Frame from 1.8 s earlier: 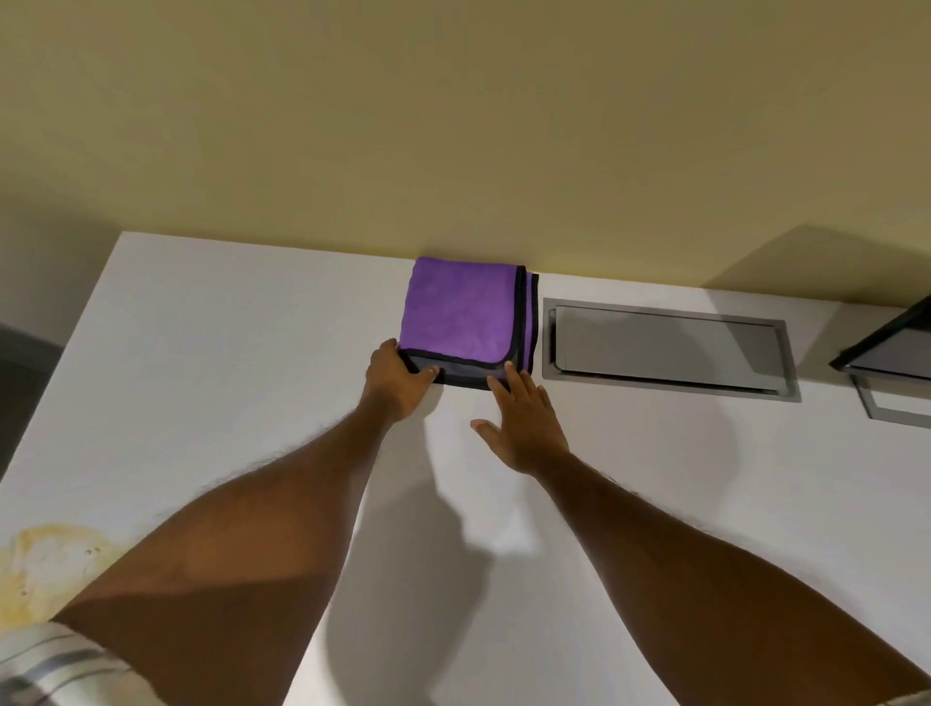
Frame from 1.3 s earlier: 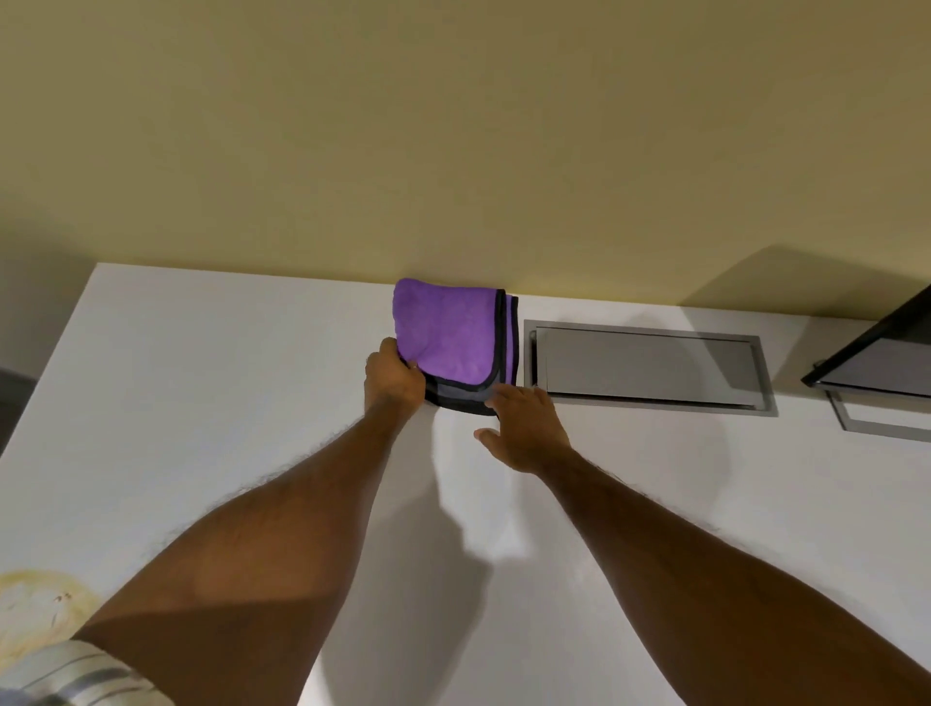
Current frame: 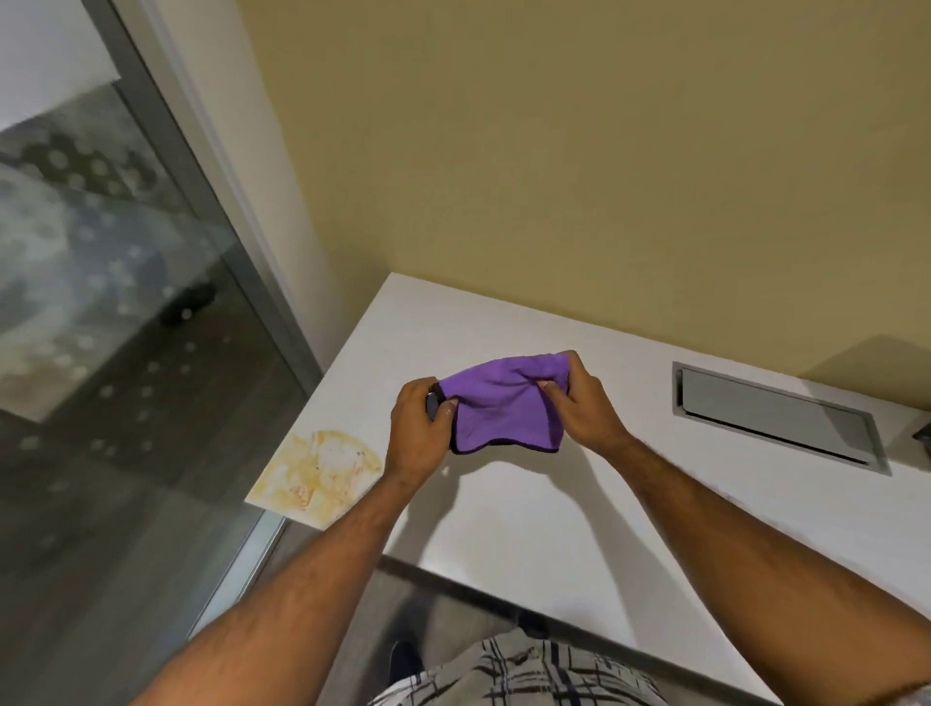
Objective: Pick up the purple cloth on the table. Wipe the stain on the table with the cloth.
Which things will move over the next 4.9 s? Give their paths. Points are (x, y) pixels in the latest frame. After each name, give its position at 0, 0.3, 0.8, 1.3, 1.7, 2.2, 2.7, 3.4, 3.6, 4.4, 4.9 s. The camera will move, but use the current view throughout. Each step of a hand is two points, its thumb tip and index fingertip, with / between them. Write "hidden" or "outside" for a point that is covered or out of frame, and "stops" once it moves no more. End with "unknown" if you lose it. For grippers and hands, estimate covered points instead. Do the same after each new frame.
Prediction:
purple cloth with black trim: (503, 403) (449, 465) (442, 510) (428, 513) (419, 510) (415, 501) (407, 497) (414, 498) (420, 500) (392, 483) (388, 484)
left hand: (450, 401)/(447, 390) (391, 445)/(391, 435) (385, 494)/(373, 487) (292, 545)/(277, 525) (286, 552)/(266, 534) (257, 572)/(241, 555) (265, 577)/(255, 558) (268, 599)/(261, 578) (269, 596)/(263, 574) (275, 585)/(268, 567) (277, 577)/(268, 560)
right hand: (545, 379)/(547, 369) (481, 421)/(486, 414) (463, 466)/(465, 450) (442, 460)/(428, 449) (366, 526)/(375, 465) (364, 557)/(380, 499) (346, 532)/(363, 496) (368, 497)/(380, 486) (380, 499)/(388, 491) (344, 484)/(352, 481) (319, 488)/(359, 439)

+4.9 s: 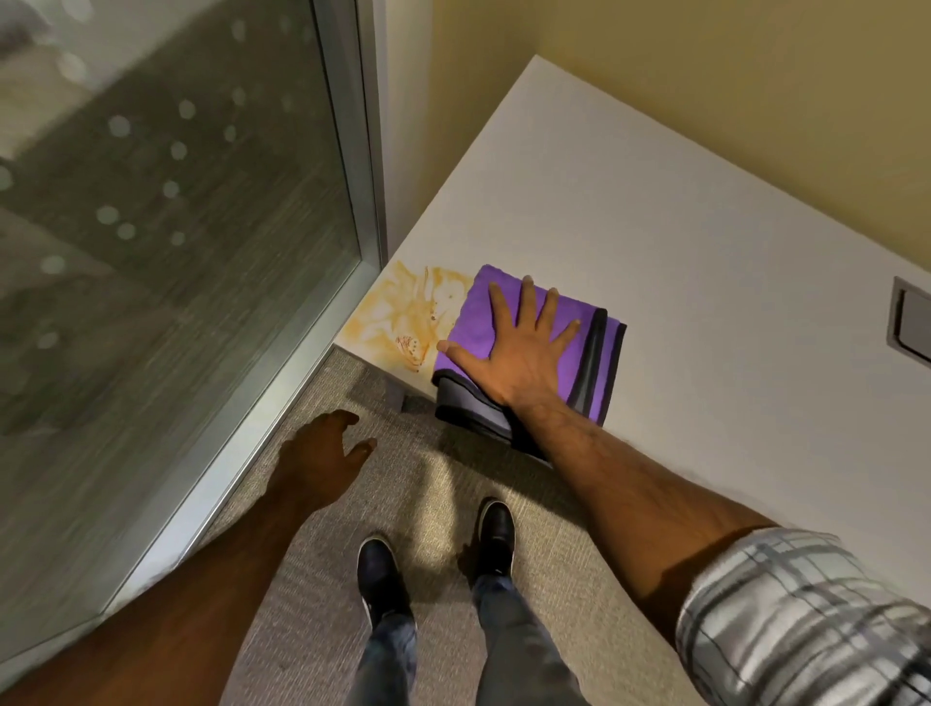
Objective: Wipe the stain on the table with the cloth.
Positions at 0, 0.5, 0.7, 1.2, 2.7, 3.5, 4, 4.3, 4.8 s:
purple cloth with black trim: (528, 357) (542, 365) (514, 351) (533, 359) (568, 359) (545, 339) (545, 325) (529, 311) (502, 298)
left hand: (373, 442)/(353, 418) (362, 450)/(343, 428) (353, 453)/(334, 430) (351, 447)/(325, 399) (328, 463)/(297, 394) (331, 488)/(304, 423) (315, 474)/(283, 408) (308, 472)/(273, 407) (297, 487)/(258, 432)
right hand: (446, 344)/(494, 289) (487, 341)/(496, 310) (455, 325)/(463, 303) (472, 342)/(477, 318) (518, 338)/(522, 314) (488, 320)/(491, 303) (489, 312)/(490, 293) (482, 298)/(480, 278) (452, 279)/(449, 260)

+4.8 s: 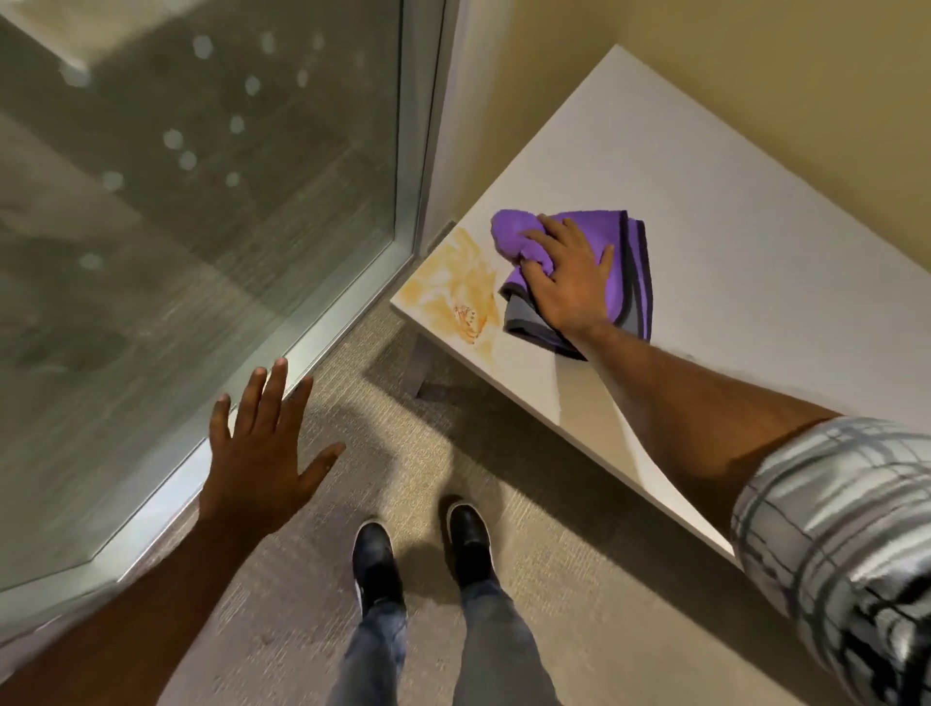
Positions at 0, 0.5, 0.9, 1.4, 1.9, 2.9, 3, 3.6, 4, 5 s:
purple cloth with black trim: (576, 278) (558, 234) (515, 232) (478, 248) (471, 259) (505, 296) (534, 303) (567, 306) (545, 324) (602, 381)
left hand: (339, 441)/(305, 378) (348, 444)/(313, 387) (349, 446)/(311, 393) (347, 444)/(306, 401) (347, 442)/(304, 402) (333, 442)/(300, 406) (333, 440)/(301, 405) (355, 425)/(324, 382) (377, 419)/(350, 374) (400, 439)/(370, 389)
right hand: (528, 250)/(525, 231) (517, 222)/(502, 207) (466, 226)/(454, 236) (415, 252)/(424, 267) (412, 265)/(417, 275) (474, 345)/(441, 319) (503, 335)/(476, 306) (509, 303)/(503, 273) (502, 357)/(489, 318) (552, 443)/(522, 402)

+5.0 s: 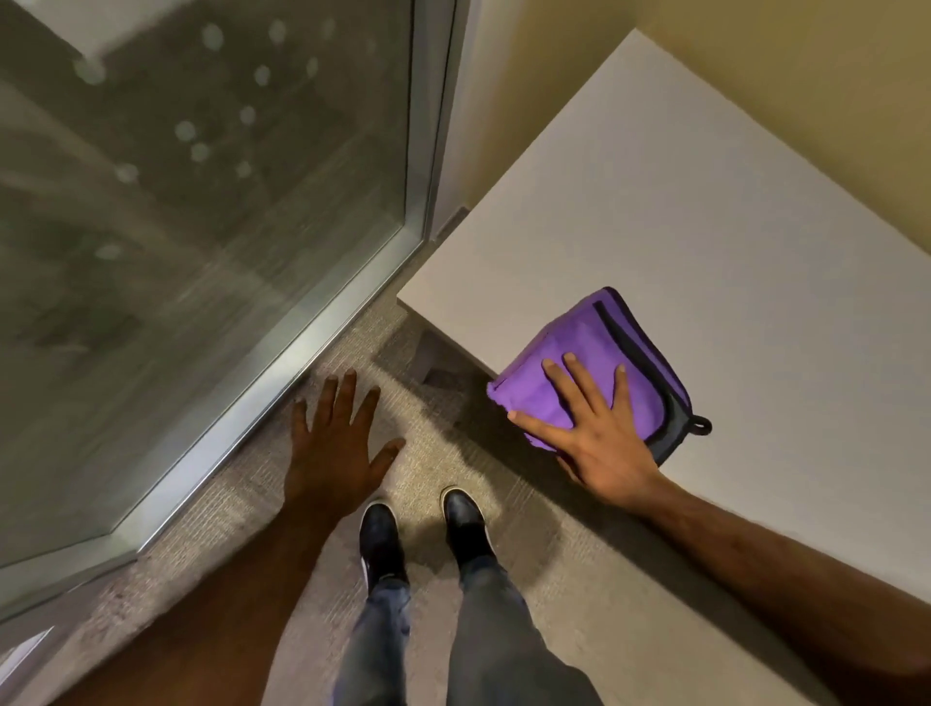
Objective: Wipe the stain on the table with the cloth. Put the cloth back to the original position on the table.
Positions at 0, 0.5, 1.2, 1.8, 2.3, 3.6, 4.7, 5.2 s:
purple cloth with black trim: (594, 380) (540, 342) (467, 291) (557, 365) (471, 290) (468, 281) (615, 403) (629, 418)
left hand: (398, 435)/(370, 386) (369, 442)/(342, 396) (335, 466)/(308, 420) (333, 471)/(308, 422) (322, 455)/(296, 409) (368, 413)/(334, 370) (467, 412)/(440, 361) (578, 399)/(552, 363)
right hand: (545, 438)/(516, 399) (513, 402)/(464, 361) (431, 340)/(401, 313) (537, 431)/(490, 396) (420, 347)/(400, 317) (406, 346)/(390, 312) (591, 485)/(573, 474) (676, 437)/(676, 409)

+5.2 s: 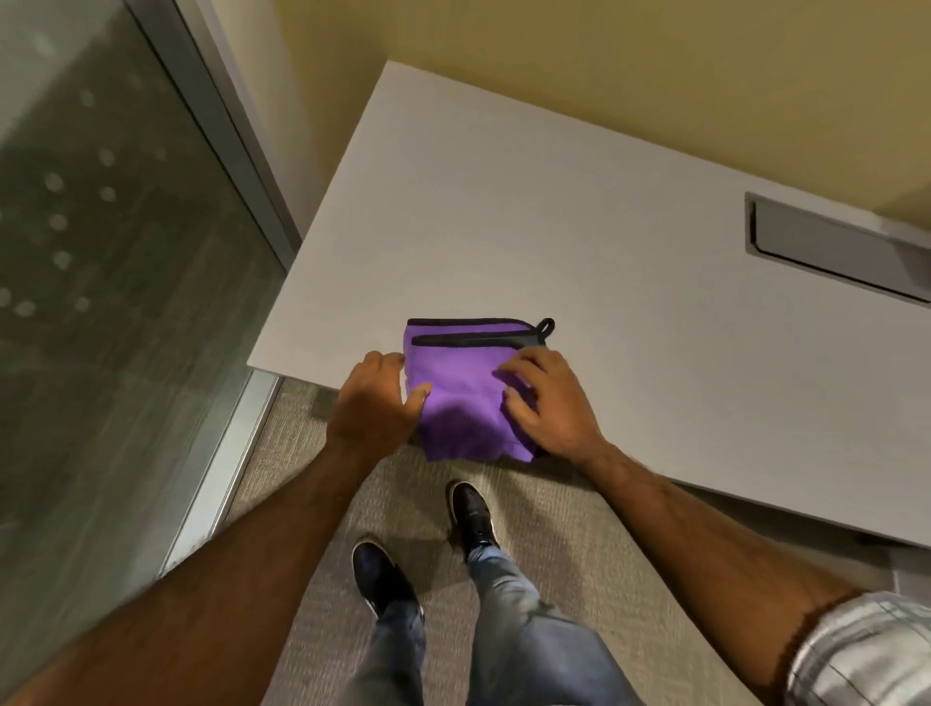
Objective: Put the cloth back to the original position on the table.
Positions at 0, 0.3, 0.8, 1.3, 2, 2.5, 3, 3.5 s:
purple cloth with black trim: (473, 387) (477, 388) (482, 386) (519, 314) (653, 265) (706, 224) (705, 204) (701, 206)
left hand: (423, 389)/(398, 367) (433, 383)/(408, 356) (443, 348)/(420, 352) (476, 266)/(465, 257) (626, 196)/(616, 185) (672, 175)/(665, 160) (668, 160)/(652, 146) (690, 235)/(683, 203)
right hand: (511, 388)/(509, 364) (511, 365)/(548, 343) (502, 360)/(519, 349) (551, 309)/(561, 284) (707, 262)/(721, 250) (759, 230)/(772, 219) (753, 193)/(762, 186) (695, 233)/(708, 207)

